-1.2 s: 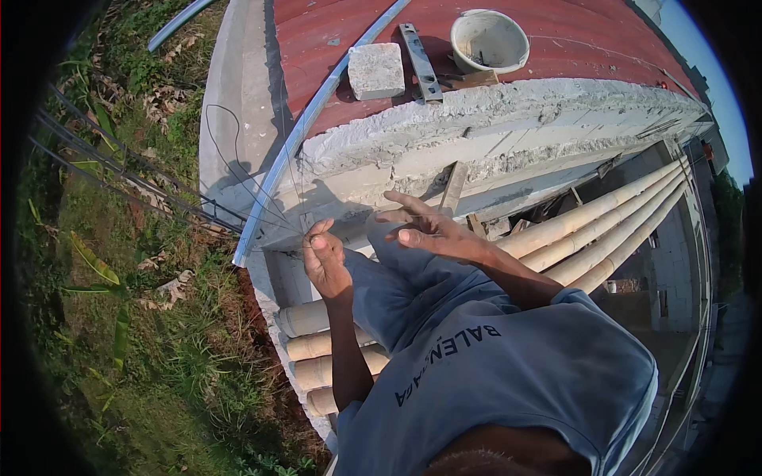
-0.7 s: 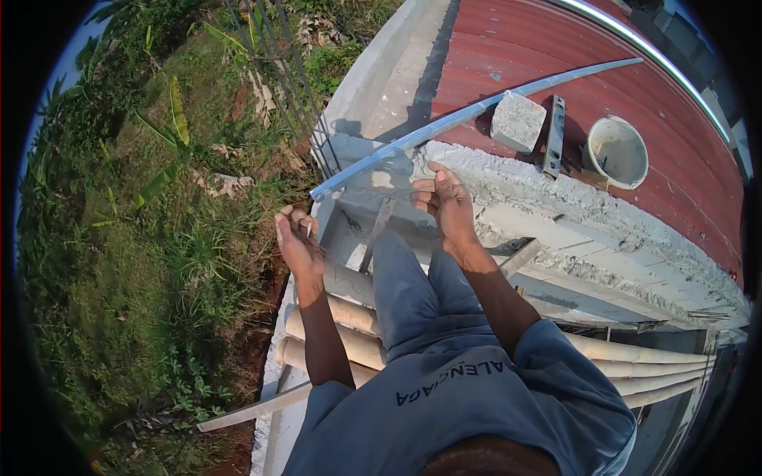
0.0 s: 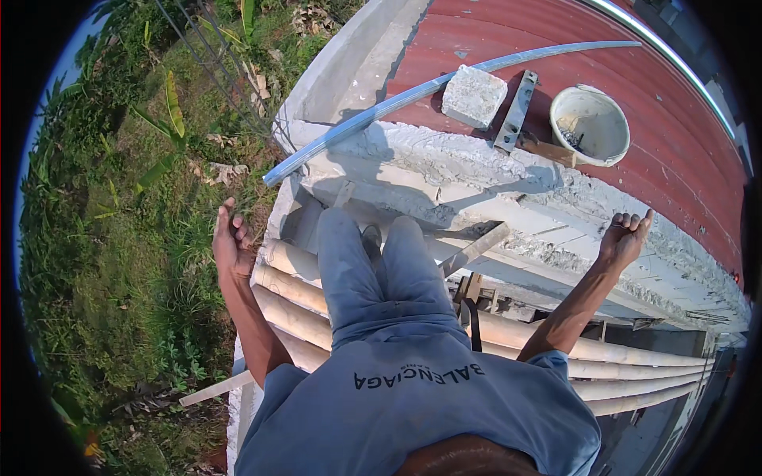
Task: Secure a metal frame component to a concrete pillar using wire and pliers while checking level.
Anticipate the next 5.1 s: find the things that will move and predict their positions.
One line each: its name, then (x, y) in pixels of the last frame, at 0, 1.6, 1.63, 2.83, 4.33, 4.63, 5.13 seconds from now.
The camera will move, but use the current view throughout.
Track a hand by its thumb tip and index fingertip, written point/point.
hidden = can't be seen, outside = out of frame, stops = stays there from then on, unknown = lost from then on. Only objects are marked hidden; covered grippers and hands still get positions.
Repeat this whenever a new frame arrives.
thin tie wire: (429, 205) (354, 166) (346, 164) (393, 223) (387, 236) (407, 227) (392, 232)
left hand: (221, 208)/(232, 200) (316, 98)/(328, 88) (292, 93)/(301, 81) (383, 224)/(388, 222) (351, 216)/(354, 213) (357, 230)/(363, 228) (376, 232)/(383, 234)
right hand: (647, 220)/(649, 207) (391, 208)/(391, 190) (401, 215)/(399, 200) (408, 225)/(410, 216) (432, 256)/(428, 249) (445, 242)/(444, 234) (407, 233)/(405, 221)

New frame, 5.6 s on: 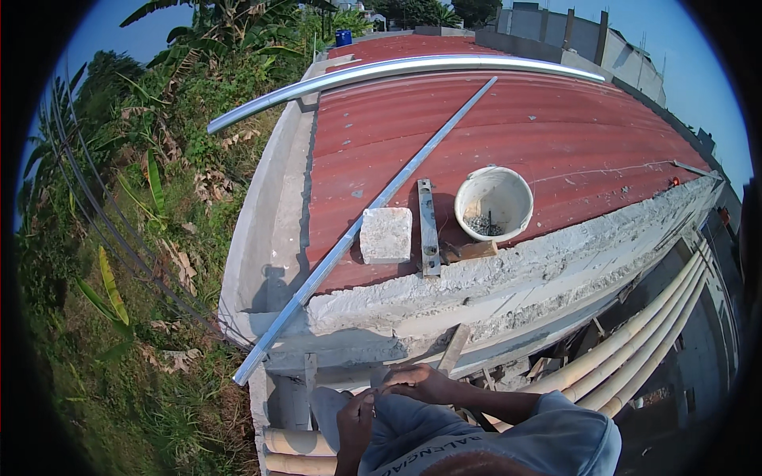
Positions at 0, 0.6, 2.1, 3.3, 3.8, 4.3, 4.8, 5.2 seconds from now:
thin tie wire: (377, 390) (374, 380) (373, 388) (368, 340) (358, 336) (367, 366) (368, 373) (317, 394)
left hand: (370, 398)/(374, 393) (370, 394)/(370, 384) (365, 398)/(372, 394) (364, 348)/(370, 344) (359, 346)/(361, 341) (359, 369)/(368, 373) (368, 378)/(370, 380) (294, 356)/(304, 353)
right hand: (390, 395)/(384, 388) (382, 379)/(379, 375) (382, 384)/(379, 381) (375, 342)/(370, 333) (364, 338)/(364, 332) (371, 362)/(368, 357) (372, 372)/(365, 366) (336, 419)/(321, 395)

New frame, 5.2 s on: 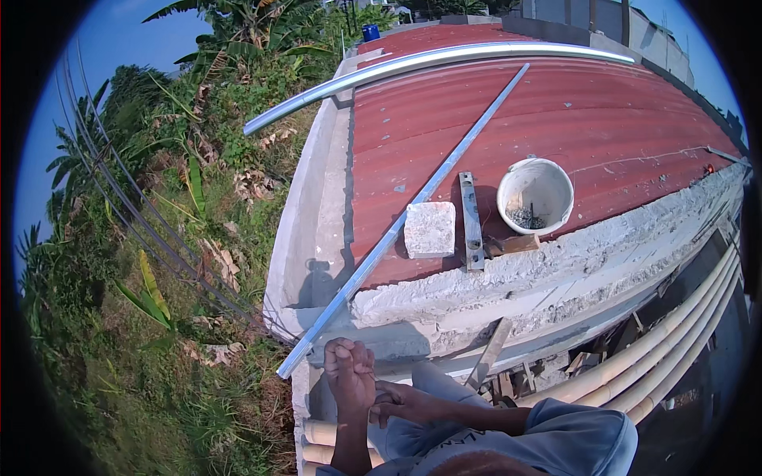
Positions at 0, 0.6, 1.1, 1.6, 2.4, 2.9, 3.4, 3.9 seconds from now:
thin tie wire: (361, 387) (336, 396) (343, 363) (345, 386) (338, 409) (346, 360) (348, 350) (379, 377)
left hand: (341, 350)/(351, 348) (263, 345)/(272, 341) (256, 338)/(265, 335) (263, 332)/(273, 328) (255, 345)/(265, 340) (249, 351)/(255, 345) (255, 357)/(260, 351) (284, 382)/(289, 376)
right hand: (377, 411)/(365, 387) (402, 427)/(389, 422) (414, 386)/(404, 387) (405, 396)/(402, 394) (402, 436)/(399, 436) (400, 378)/(398, 388) (407, 347)/(406, 354) (447, 356)/(442, 356)

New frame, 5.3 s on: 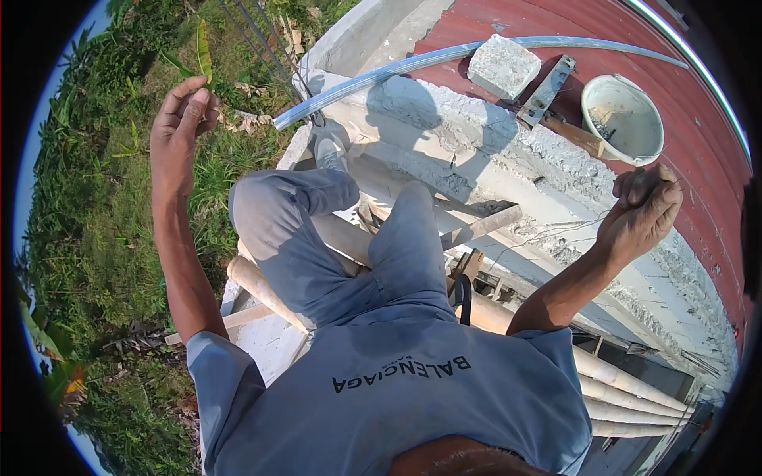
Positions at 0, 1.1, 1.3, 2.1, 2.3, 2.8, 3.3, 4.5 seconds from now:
long square galvanized metal tube: (488, 46) (568, 36) (529, 7) outside outside (407, 9) (438, 15) outside
thin tie wire: (560, 228) (443, 119) (403, 98) hidden hidden hidden hidden hidden
left hand: (203, 96)/(208, 82) (321, 115)/(317, 100) (291, 83)/(290, 75) (333, 209)/(335, 201) (331, 196)/(328, 198) (320, 208)/(322, 212) (384, 83)/(393, 100) outside
right hand: (672, 194)/(655, 165) (466, 109)/(462, 112) (430, 68)/(426, 75) (471, 4)/(452, 9) (412, 4)/(419, 8) (382, 36)/(382, 40) (423, 2)/(419, 15) outside

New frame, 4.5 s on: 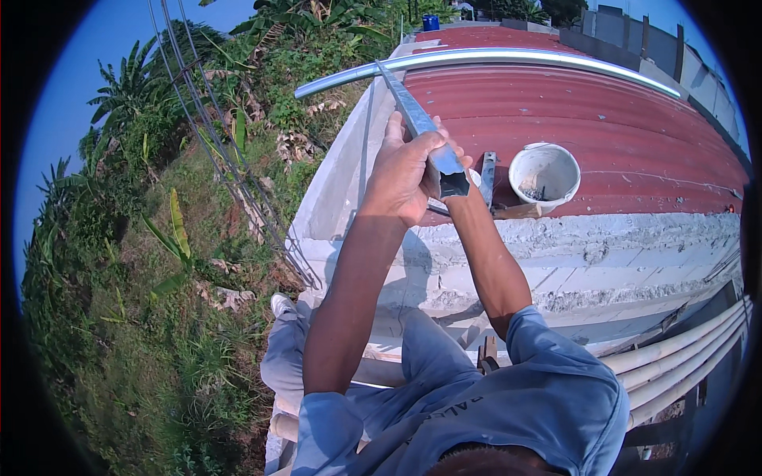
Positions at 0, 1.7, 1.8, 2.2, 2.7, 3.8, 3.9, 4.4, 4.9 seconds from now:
long square galvanized metal tube: (408, 105) (415, 93) (413, 94) (414, 97) (388, 132) (384, 189) (369, 208) (312, 227) (265, 216)
left hand: (439, 129)/(427, 118) (417, 114)/(433, 116) (419, 111)/(433, 116) (419, 108)/(441, 121) (398, 173)/(408, 173) (405, 336)/(380, 318) (389, 326)/(368, 311) (340, 295)/(324, 292) (333, 281)/(321, 275)
right hand: (437, 118)/(399, 125) (428, 120)/(408, 110) (427, 121)/(407, 112) (433, 121)/(413, 117) (415, 147)/(391, 162) (367, 196)/(370, 205) (366, 202)/(369, 210) (364, 204)/(373, 206) (323, 210)/(336, 204)

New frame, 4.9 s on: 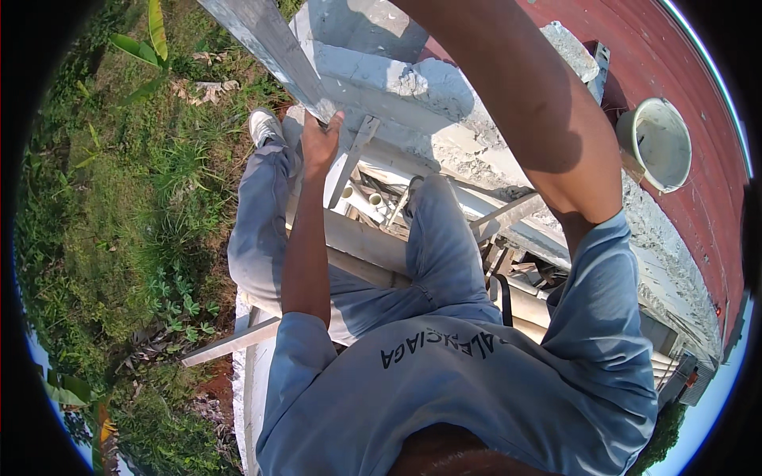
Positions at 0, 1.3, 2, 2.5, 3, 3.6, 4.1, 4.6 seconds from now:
long square galvanized metal tube: (244, 18) (271, 11) (260, 1) outside hidden hidden outside outside
left hand: (344, 115)/(326, 101) (326, 44)/(311, 37) (303, 7)/outside (300, 6)/(291, 7) outside outside (321, 38)/(291, 36) (331, 43)/(300, 42)
right hand: (361, 16)/(387, 9) (319, 93)/(329, 71) (365, 112)/(369, 88) (448, 233)/(449, 219) (431, 243)/(433, 231) (427, 241)/(429, 227) (439, 247)/(440, 235) (440, 249)/(443, 240)

